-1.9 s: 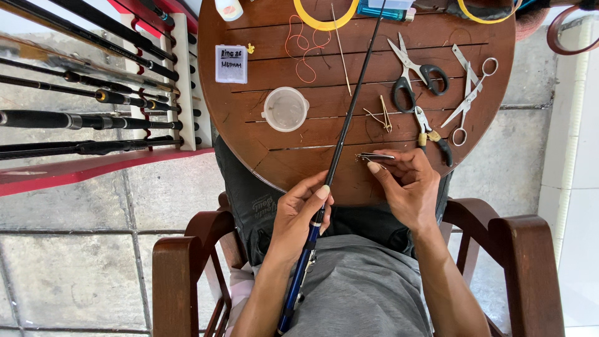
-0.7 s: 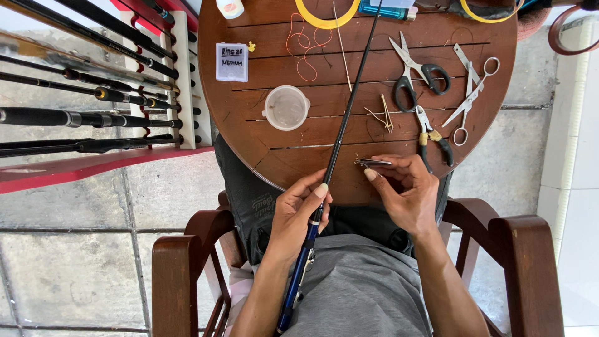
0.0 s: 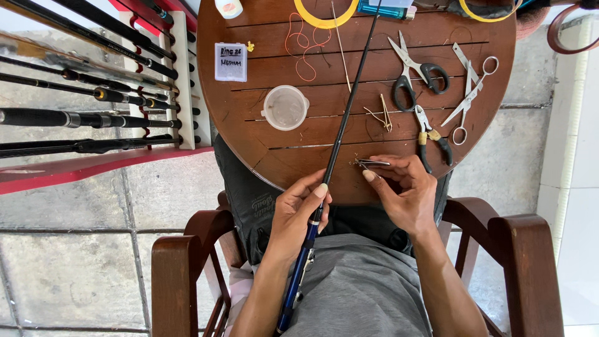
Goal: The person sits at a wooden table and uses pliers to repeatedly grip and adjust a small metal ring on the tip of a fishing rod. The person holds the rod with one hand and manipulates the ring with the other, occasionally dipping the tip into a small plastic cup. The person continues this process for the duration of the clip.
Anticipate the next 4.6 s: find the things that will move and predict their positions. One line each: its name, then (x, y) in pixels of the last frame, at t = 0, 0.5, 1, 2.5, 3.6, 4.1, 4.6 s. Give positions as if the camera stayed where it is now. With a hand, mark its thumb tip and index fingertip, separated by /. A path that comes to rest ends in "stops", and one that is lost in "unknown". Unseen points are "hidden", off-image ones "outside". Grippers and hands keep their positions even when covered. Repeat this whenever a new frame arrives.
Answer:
blue and black telescopic fishing rod: (328, 179) (329, 179) (329, 179) (272, 168) (273, 167) (302, 175) (334, 189)
silver nail clipper: (373, 164) (377, 159) (376, 159) (303, 120) (298, 121) (341, 160) (368, 206)
left hand: (324, 189)/(328, 171) (326, 190)/(330, 171) (326, 190)/(330, 171) (268, 182)/(271, 162) (269, 179)/(273, 160) (296, 188)/(304, 174) (328, 204)/(341, 193)
right hand: (366, 172)/(383, 161) (371, 168)/(387, 158) (371, 165)/(385, 157) (300, 128)/(310, 121) (294, 128)/(301, 123) (336, 174)/(354, 161) (367, 223)/(390, 208)

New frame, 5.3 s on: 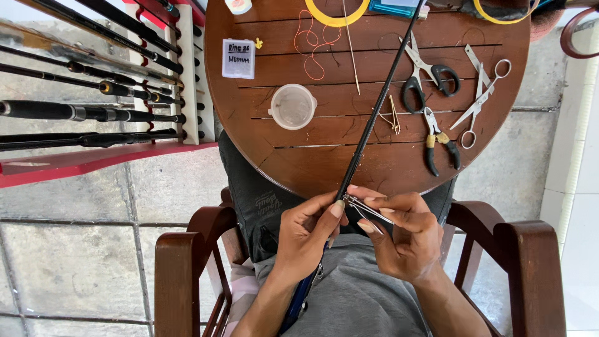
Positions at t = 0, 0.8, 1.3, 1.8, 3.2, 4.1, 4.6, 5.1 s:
blue and black telescopic fishing rod: (342, 192) (341, 190) (342, 190) (341, 190) (342, 192) (343, 196) (357, 203) (344, 204)
silver nail clipper: (369, 210) (366, 209) (366, 210) (366, 209) (393, 202) hidden hidden hidden
left hand: (338, 206)/(348, 193) (337, 203)/(349, 195) (337, 203)/(349, 196) (337, 203)/(348, 194) (338, 204)/(352, 196) (326, 184)/(350, 177) (339, 192)/(356, 196) (343, 220)/(345, 213)
right hand: (367, 226)/(381, 210) (364, 225)/(382, 213) (362, 226)/(383, 215) (362, 226)/(383, 212) (389, 223)/(423, 208) (362, 193)/(351, 187) (358, 180)/(359, 194) (367, 174)/(363, 181)

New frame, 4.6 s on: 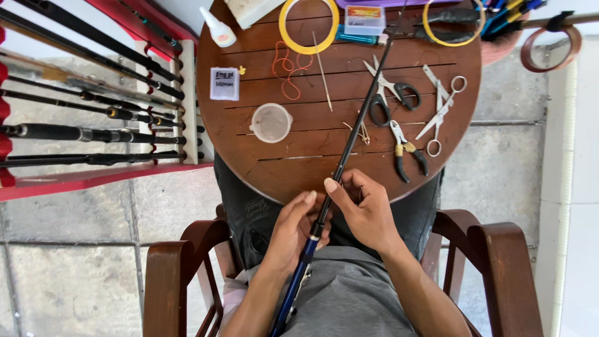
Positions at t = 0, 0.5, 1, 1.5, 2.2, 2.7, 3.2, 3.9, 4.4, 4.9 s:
blue and black telescopic fishing rod: (327, 204) (317, 206) stops
left hand: (311, 195)/(329, 199) (315, 220)/(319, 215) (312, 220)/(320, 215) (309, 216)/(320, 209) stops
right hand: (323, 182)/(326, 194) (331, 175)/(330, 183) (341, 133)/(331, 142) (342, 146)/(328, 149) (341, 143)/(328, 150) (343, 137)/(325, 140) (341, 141)/(333, 146) (351, 119)/(343, 124) (340, 144)/(330, 149) (351, 121)/(340, 126)

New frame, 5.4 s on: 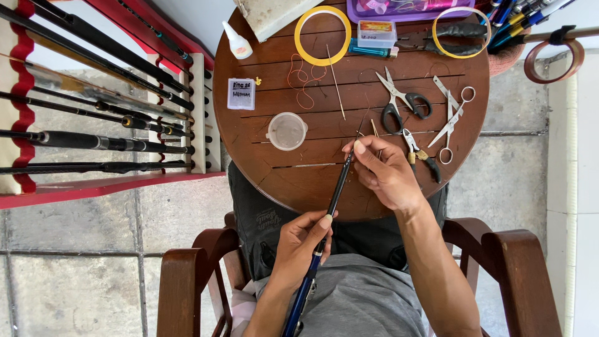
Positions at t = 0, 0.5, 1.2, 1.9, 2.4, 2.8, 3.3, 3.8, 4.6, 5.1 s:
blue and black telescopic fishing rod: (332, 209) (333, 209) (333, 209) (326, 219) (336, 225) (348, 216) (331, 214) (331, 214) (309, 227) (314, 227)
left hand: (329, 219)/(339, 214) (329, 220)/(339, 215) (329, 220)/(340, 214) (304, 207)/(329, 203) (316, 210)/(335, 208) (344, 227)/(347, 221) (330, 221)/(333, 200) (330, 220)/(334, 199) (313, 207)/(321, 197) (321, 203)/(328, 196)
right hand: (358, 146)/(346, 150) (372, 118)/(355, 126) (363, 137)/(351, 141) (355, 178)/(341, 190) (356, 167)/(349, 176) (385, 133)/(377, 142) (342, 184)/(332, 186) (353, 165)/(345, 165) (380, 182)/(376, 170) (379, 181)/(388, 162)

